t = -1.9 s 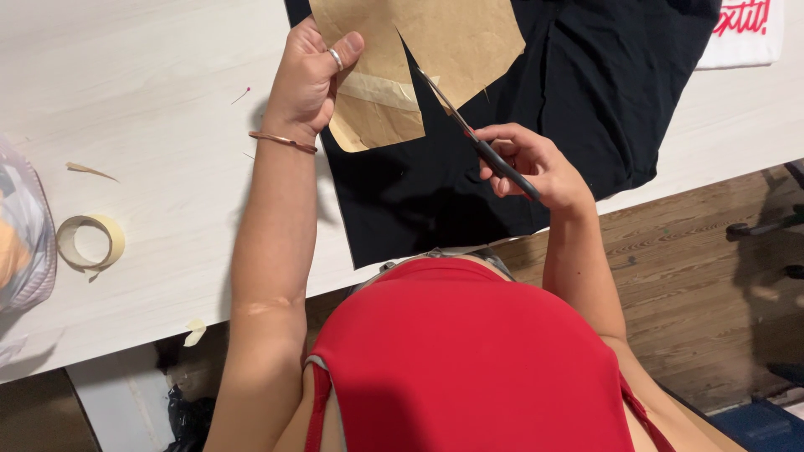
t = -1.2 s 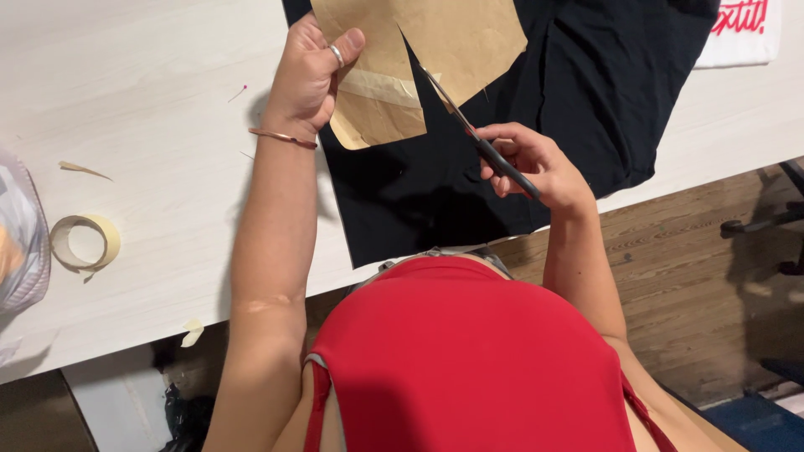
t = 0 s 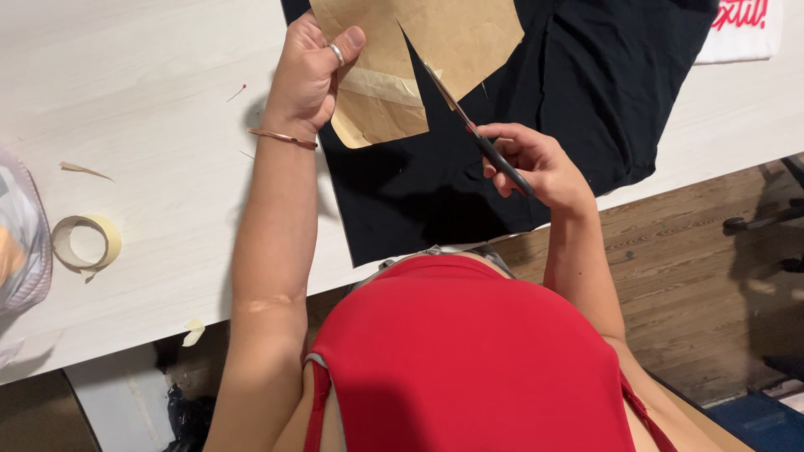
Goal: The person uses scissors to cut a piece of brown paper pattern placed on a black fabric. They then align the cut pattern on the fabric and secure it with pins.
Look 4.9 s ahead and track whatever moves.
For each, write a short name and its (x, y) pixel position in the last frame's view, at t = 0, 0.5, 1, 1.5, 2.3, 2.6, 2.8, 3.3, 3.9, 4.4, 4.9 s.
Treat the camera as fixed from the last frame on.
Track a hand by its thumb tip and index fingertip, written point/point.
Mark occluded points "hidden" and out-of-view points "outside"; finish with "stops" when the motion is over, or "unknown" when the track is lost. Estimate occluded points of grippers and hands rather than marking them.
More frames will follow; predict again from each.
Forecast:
brown paper pattern piece: (410, 38) (390, 29) (426, 26) (429, 98) (422, 95) (421, 96) (422, 97) (421, 97) (394, 113) (405, 119) (405, 119)
red and grey handled scissors: (475, 132) (553, 123) (621, 103) (625, 114) stops
left hand: (364, 31)/(366, 7) (358, 29)/(360, 7) (383, 33)/(385, 17) (379, 93)/(383, 96) (391, 119)/(378, 87) (425, 129)/(386, 66) (422, 129)/(387, 66) (386, 93)/(404, 68) (360, 110)/(373, 84) (291, 149)/(294, 126) (302, 124)/(255, 88)
right hand: (493, 177)/(478, 132) (559, 182)/(553, 121) (601, 137)/(606, 116) (595, 285)/(550, 276) (570, 300)/(526, 253) (549, 278)/(509, 236) (529, 266)/(499, 227) (533, 141)/(521, 107) (517, 81)/(505, 68) (593, 67)/(587, 57) (624, 72)/(661, 53)

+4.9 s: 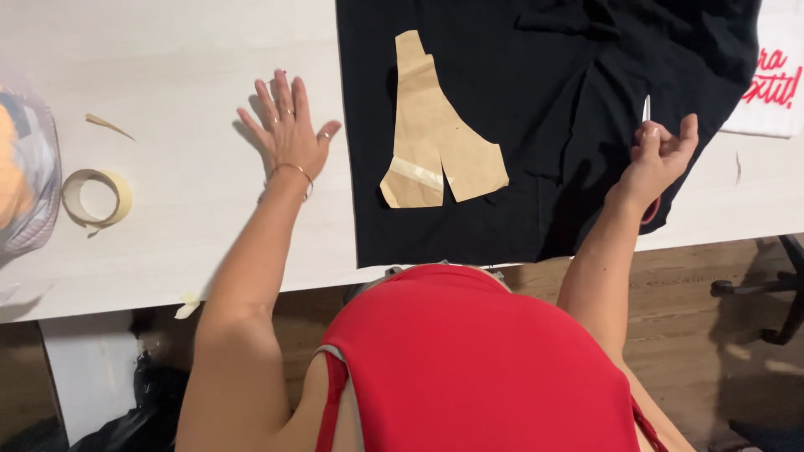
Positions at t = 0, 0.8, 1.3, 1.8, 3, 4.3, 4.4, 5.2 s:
brown paper pattern piece: (433, 132) (448, 132) (470, 130) (457, 100) (464, 129) stops
black fabric: (534, 123) (534, 123) (534, 123) (534, 123) (534, 123) (559, 179) (557, 180) (529, 205)
left hand: (335, 120)/(295, 78) (439, 157)/(408, 97) (449, 125)/(460, 107) (398, 154)/(395, 125) (413, 101)/(403, 82) (415, 200)/(417, 175) (434, 228)/(434, 196) (457, 262)/(461, 254)
right hand: (655, 128)/(693, 117) (482, 181)/(509, 129) (500, 123)/(497, 98) (510, 120)/(504, 87) (509, 192)/(525, 166) (506, 210)/(524, 211) (510, 214)/(522, 219) (525, 251)/(539, 256)

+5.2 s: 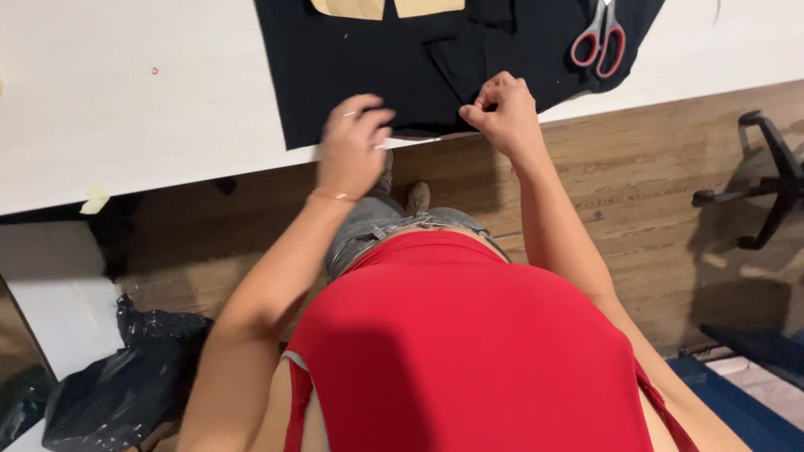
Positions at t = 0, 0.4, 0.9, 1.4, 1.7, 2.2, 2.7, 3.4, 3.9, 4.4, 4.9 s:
brown paper pattern piece: (377, 6) (377, 6) (377, 6) (377, 6) outside (361, 53) (354, 72) (351, 66) (351, 66) (355, 72) (352, 73)
black fabric: (459, 44) (462, 41) outside (470, 61) stops
left hand: (386, 129)/(389, 117) (405, 131)/(410, 126) (392, 97)/(401, 60) (342, 30)/(341, 27) (312, 15)/outside (304, 118)/(292, 103) (299, 125)/(278, 118) (302, 327)/(297, 332) (273, 139)/(259, 151) (288, 123)/(288, 137) (284, 123)/(282, 139)
right hand: (463, 111)/(479, 117) (468, 108)/(482, 114) (503, 6)/(519, 12) outside outside/(464, 11) (433, 95)/(443, 100) (431, 119)/(449, 120) (522, 310)/(522, 296) (470, 191)/(473, 182) (357, 178)/(358, 120) (353, 163)/(361, 104)

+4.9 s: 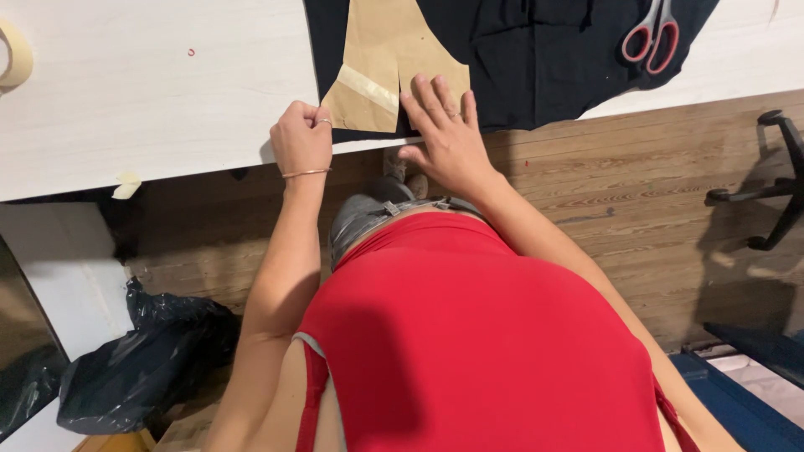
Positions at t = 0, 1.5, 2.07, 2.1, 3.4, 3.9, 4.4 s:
brown paper pattern piece: (394, 60) (395, 61) (394, 43) stops
left hand: (320, 111)/(318, 128) (396, 157)/(391, 102) (395, 152)/(400, 98) (396, 155)/(402, 99) outside outside outside
right hand: (394, 154)/(404, 94) (438, 127)/(431, 91) (450, 154)/(441, 111) (439, 161)/(433, 113) (367, 48)/(371, 62) outside outside

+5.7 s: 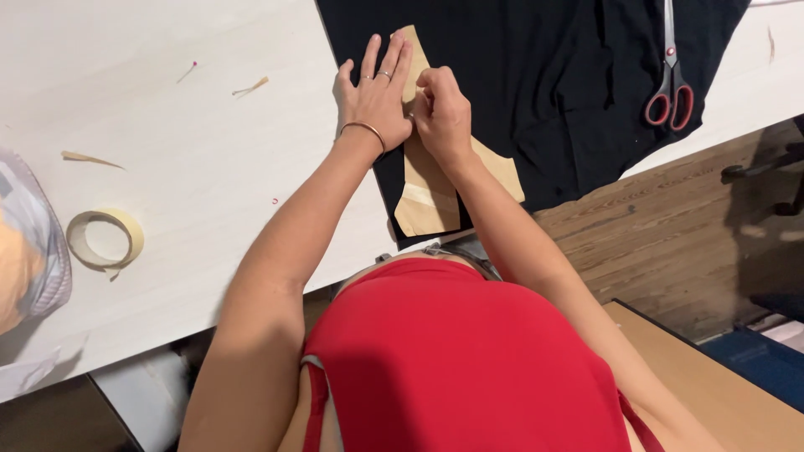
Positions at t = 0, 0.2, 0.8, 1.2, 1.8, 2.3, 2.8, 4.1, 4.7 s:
brown paper pattern piece: (431, 163) (431, 163) (428, 153) (422, 151) (424, 148) (424, 149) (439, 154) stops
blue-headed sewing pin: (417, 88) (414, 87) (411, 83) (411, 75) (408, 72) (411, 76) hidden (420, 83) (420, 83)
left hand: (405, 105)/(408, 43) (407, 104)/(407, 42) (400, 79)/(407, 69) (401, 78)/(402, 76) (401, 76)/(403, 75) (404, 86)/(404, 68) (403, 85)/(411, 41) (365, 94)/(348, 36) (454, 210)/(448, 172)
right hand: (428, 93)/(422, 90) (430, 93)/(420, 87) (422, 84)/(427, 90) (416, 73)/(427, 79) (413, 71)/(420, 75) (417, 78)/(422, 78) (405, 130)/(414, 83) (524, 121)/(537, 83) (492, 187)/(477, 159)

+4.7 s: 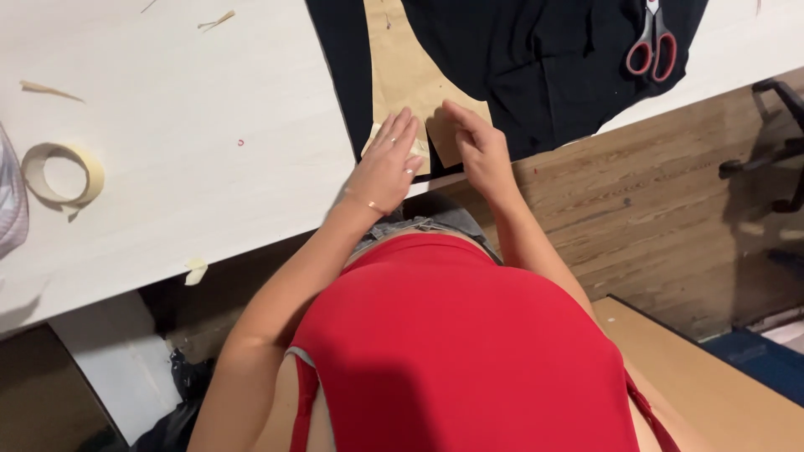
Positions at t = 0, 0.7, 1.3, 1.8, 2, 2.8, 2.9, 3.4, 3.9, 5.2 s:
left hand: (423, 158)/(417, 119) (417, 230)/(399, 184) (418, 229)/(400, 182) (418, 230)/(399, 183) (418, 230)/(399, 183) (413, 224)/(402, 181) stops
right hand: (461, 133)/(444, 100) (551, 143)/(554, 117) (554, 137)/(550, 121) (557, 132)/(551, 119) (556, 133)/(550, 120) (446, 204)/(444, 155) (456, 214)/(443, 160) (455, 203)/(440, 159) stops

